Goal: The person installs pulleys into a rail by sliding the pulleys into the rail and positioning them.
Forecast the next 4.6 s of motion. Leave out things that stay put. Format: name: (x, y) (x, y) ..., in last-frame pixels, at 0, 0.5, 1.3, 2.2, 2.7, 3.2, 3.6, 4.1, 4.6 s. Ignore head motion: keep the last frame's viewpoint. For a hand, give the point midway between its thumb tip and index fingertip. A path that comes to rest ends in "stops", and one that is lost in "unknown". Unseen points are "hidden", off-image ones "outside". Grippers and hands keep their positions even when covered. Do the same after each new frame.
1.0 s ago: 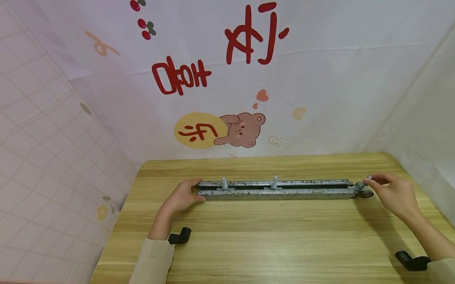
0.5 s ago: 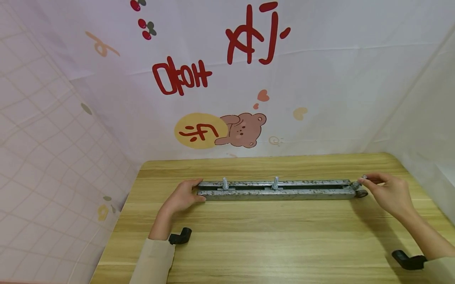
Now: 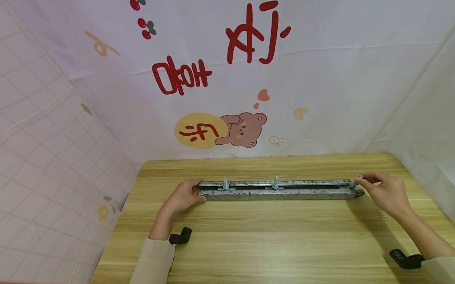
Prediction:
metal pulley with bolt: (355, 188) (352, 187) (347, 187) (341, 187) (337, 186) (333, 187) (330, 187) (327, 187) (326, 187)
right hand: (361, 180) (358, 180) (354, 180) (347, 180) (342, 180) (339, 179) (336, 180) (333, 180) (331, 181)

